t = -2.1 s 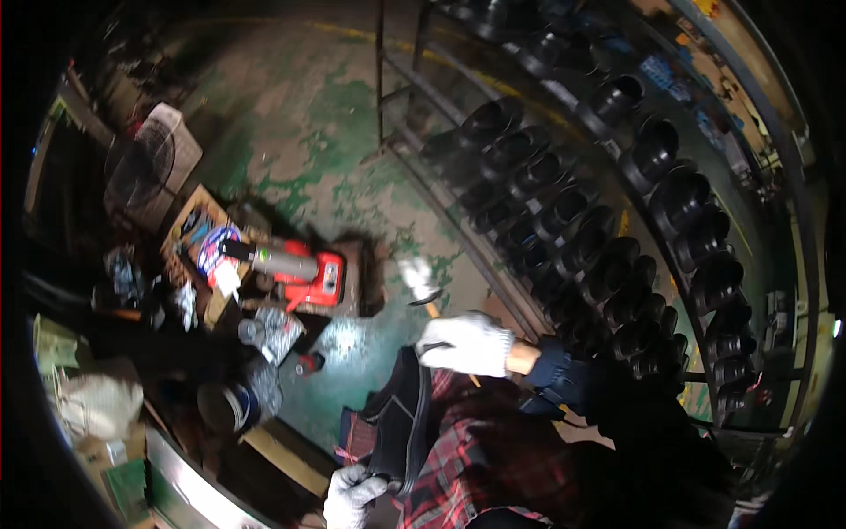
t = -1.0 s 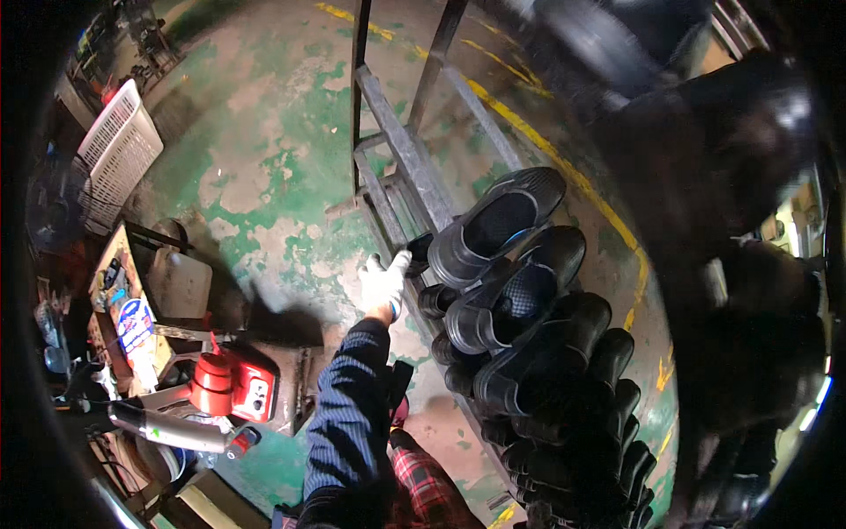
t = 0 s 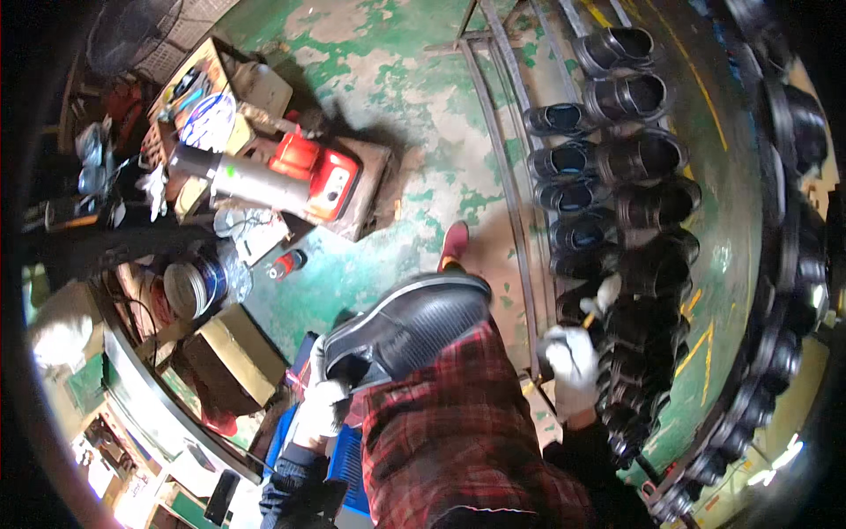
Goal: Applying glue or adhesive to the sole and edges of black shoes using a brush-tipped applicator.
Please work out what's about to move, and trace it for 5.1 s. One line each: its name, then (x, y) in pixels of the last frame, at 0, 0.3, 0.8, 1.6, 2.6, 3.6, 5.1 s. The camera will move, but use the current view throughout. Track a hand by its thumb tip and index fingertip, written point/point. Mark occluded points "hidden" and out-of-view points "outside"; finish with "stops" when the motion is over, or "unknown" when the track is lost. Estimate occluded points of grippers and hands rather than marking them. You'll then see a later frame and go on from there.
black slip-on shoe: (407, 331) (402, 473) (396, 509) (371, 518) outside outside (383, 518)
wooden stick applicator with white tip: (595, 311) (474, 380) (591, 458) (333, 503) (302, 523) (310, 521) (377, 510)
small gray rubber pad: hidden hidden hidden hidden outside outside (412, 514)
left hand: (345, 385)/(333, 330) (349, 498)/(302, 434) outside/(309, 516) outside outside outside outside/(289, 527)
right hand: (552, 351)/(550, 339) (476, 439)/(473, 425) (499, 478)/(497, 461) outside outside outside outside/(416, 503)

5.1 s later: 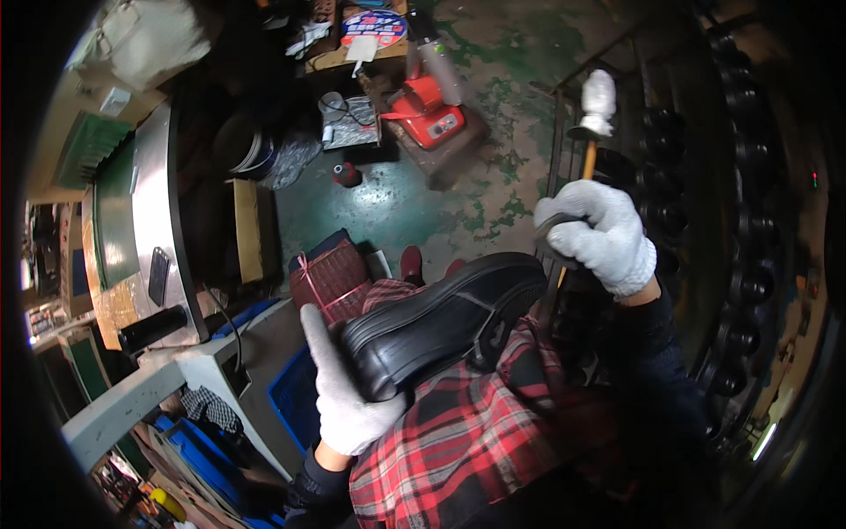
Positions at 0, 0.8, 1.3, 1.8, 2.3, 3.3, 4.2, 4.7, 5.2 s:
black slip-on shoe: (443, 324) (446, 334) (437, 338) (443, 320) (438, 329) (425, 337) (437, 342) stops
wooden stick applicator with white tip: (591, 139) (643, 184) (607, 224) (642, 227) (562, 284) (545, 291) (553, 223) (559, 222) (570, 219)
small gray rubber pad: (553, 230) (579, 221) (504, 262) (591, 258) (620, 348) (607, 360) (539, 289) (544, 286) (556, 280)
left hand: (397, 384)/(302, 310) (386, 398)/(318, 331) (411, 402)/(337, 329) (378, 407)/(330, 338) (389, 392)/(323, 347) (375, 398)/(313, 355) (394, 395)/(331, 346) (377, 383)/(329, 344) (369, 392)/(338, 350)
right hand: (551, 247)/(549, 231) (576, 222)/(576, 205) (499, 282)/(522, 263) (590, 249)/(587, 245) (610, 337)/(598, 345) (598, 341)/(584, 350) (533, 294)/(536, 282) (535, 296)/(539, 283) (551, 281)/(553, 277)

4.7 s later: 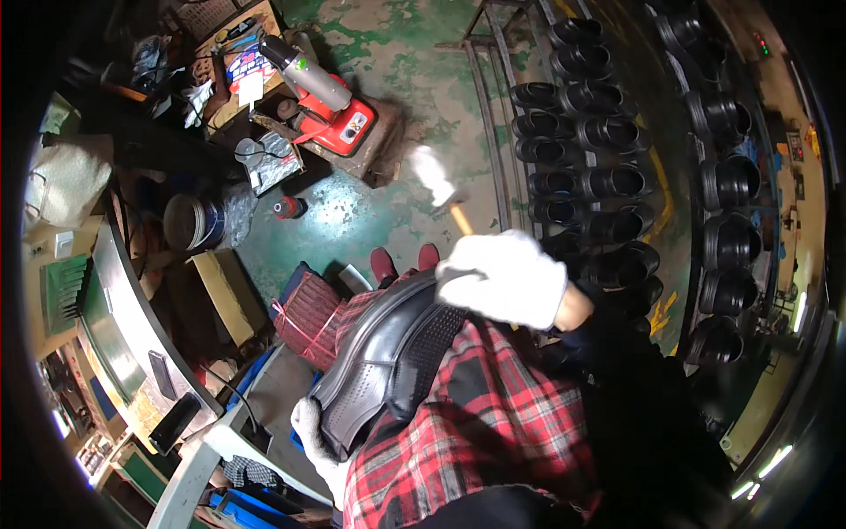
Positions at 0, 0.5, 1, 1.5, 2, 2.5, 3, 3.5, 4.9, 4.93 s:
black slip-on shoe: (387, 357) (393, 354) (376, 325) (365, 306) (395, 323) (392, 347) (396, 357) (394, 340) (394, 357) (394, 362)
wooden stick applicator with white tip: (451, 204) (471, 191) (435, 187) (454, 110) (453, 177) (401, 225) (372, 253) (406, 220) (380, 256) (359, 273)
small gray rubber pad: (456, 280) (478, 263) (448, 228) (425, 203) (454, 217) (399, 321) (391, 333) (412, 296) (393, 329) (382, 342)
left hand: (341, 417)/(295, 392) (341, 425)/(304, 395) (286, 368)/(314, 346) (299, 360)/(323, 356) (341, 357)/(346, 321) (386, 376)/(393, 328) (386, 375)/(399, 339) (379, 371)/(397, 337) stops
right hand: (447, 296)/(452, 278) (470, 267)/(475, 260) (442, 213)/(426, 213) (427, 188)/(411, 177) (450, 194)/(437, 195) (404, 335)/(395, 322) (403, 337)/(404, 317) (404, 320)/(406, 303) (401, 328)/(401, 310) (401, 337)/(398, 318)

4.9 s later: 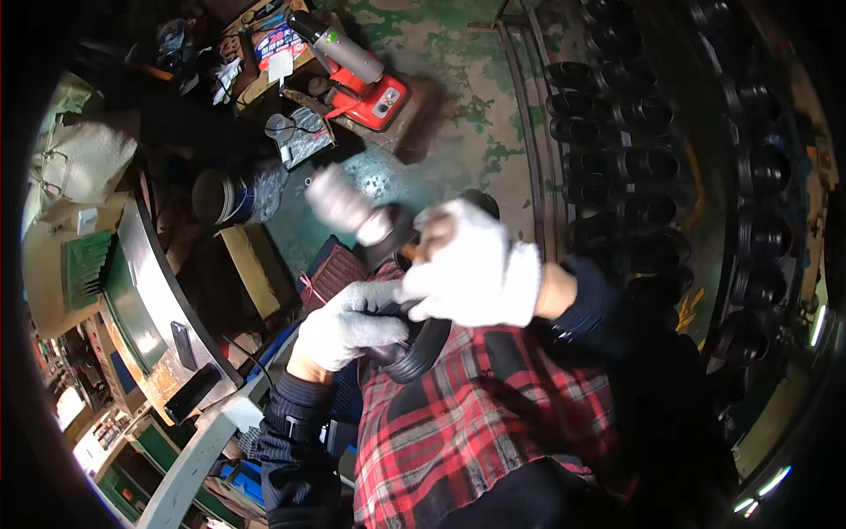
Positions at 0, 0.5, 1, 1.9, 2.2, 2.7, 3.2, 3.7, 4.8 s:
black slip-on shoe: (420, 331) (421, 305) (419, 319) (421, 313) (421, 318) (425, 325) (430, 323) (430, 330) (424, 293)
wooden stick applicator with white tip: (390, 235) (426, 185) (416, 203) (406, 257) (413, 263) (395, 287) (410, 277) (411, 281) (496, 136)
small gray rubber pad: (410, 308) (439, 256) (431, 284) hidden hidden hidden hidden hidden (482, 241)
left hand: (401, 336)/(422, 305) (398, 337)/(421, 289) (404, 342)/(420, 316) (383, 341)/(391, 331) (382, 333)/(395, 317) (375, 302)/(380, 272) (381, 314)/(393, 292) (388, 315)/(403, 293) (399, 341)/(416, 330)
right hand: (429, 303)/(428, 283) (433, 264)/(441, 246) (429, 298)/(428, 277) (442, 305)/(439, 294) (441, 307)/(437, 295) (438, 313)/(436, 307) (448, 307)/(440, 302) (444, 319)/(446, 312) (485, 256)/(475, 241)

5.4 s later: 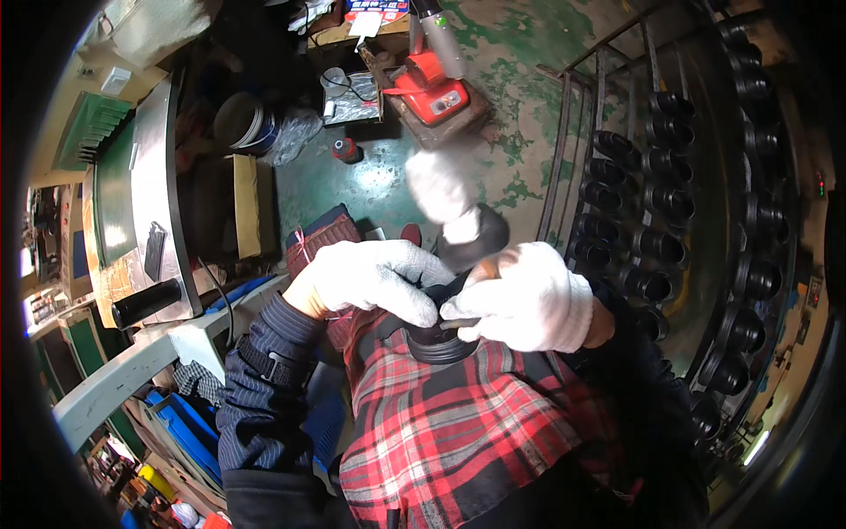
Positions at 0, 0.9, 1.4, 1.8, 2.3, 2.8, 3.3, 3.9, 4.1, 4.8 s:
black slip-on shoe: (443, 311) (464, 274) (461, 282) (455, 308) (452, 313) (435, 306) (428, 309) (416, 302) stops
wooden stick applicator with white tip: (472, 239) (409, 295) (600, 162) (580, 185) (515, 236) (526, 251) (528, 254) (489, 297) (501, 286) (487, 288)
small gray rubber pad: (457, 323) (432, 344) (534, 266) (511, 294) (496, 321) (518, 315) (500, 331) (501, 338) (501, 341) (501, 350)
left hand: (397, 303)/(429, 298) (401, 290)/(410, 272) (447, 316)/(458, 310) (474, 304)/(471, 285) (470, 299)/(466, 291) (479, 292)/(484, 291) (489, 297)/(470, 309) (459, 300)/(467, 298) (459, 299)/(462, 300) (446, 300)/(446, 304)
right hand: (466, 327)/(453, 306) (462, 336)/(463, 327) (527, 277)/(519, 263) (502, 309)/(499, 281) (511, 324)/(495, 310) (508, 321)/(507, 306) (507, 330)/(499, 321) (504, 333)/(501, 329) (503, 345)/(501, 336) (508, 344)/(500, 336)

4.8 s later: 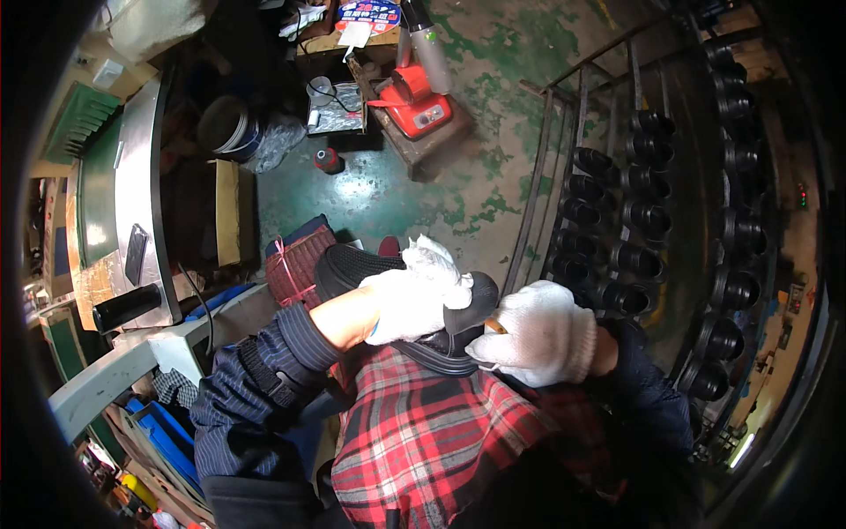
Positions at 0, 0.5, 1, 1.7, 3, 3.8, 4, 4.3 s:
black slip-on shoe: (399, 313) (407, 317) (400, 315) (403, 312) (417, 312) (490, 254) (464, 271) (465, 279)
wooden stick applicator with white tip: (469, 303) (511, 278) (482, 301) (460, 275) (576, 248) (514, 236) (503, 234) (592, 202)
small gray rubber pad: (484, 362) (502, 345) hidden hidden (474, 318) (530, 250) (538, 239) (511, 254)
left hand: (429, 314)/(428, 318) (450, 316)/(462, 317) (448, 311)/(441, 311) (479, 303)/(464, 320) (396, 338)/(437, 316) (435, 354)/(449, 296) (418, 360)/(440, 313) (416, 371)/(439, 336)
right hand: (491, 356)/(482, 349) (506, 337)/(501, 332) (481, 344)/(478, 337) (467, 347)/(466, 334) (458, 326)/(463, 295) (498, 223)/(476, 217) (523, 216)/(513, 215) (516, 249)/(516, 237)

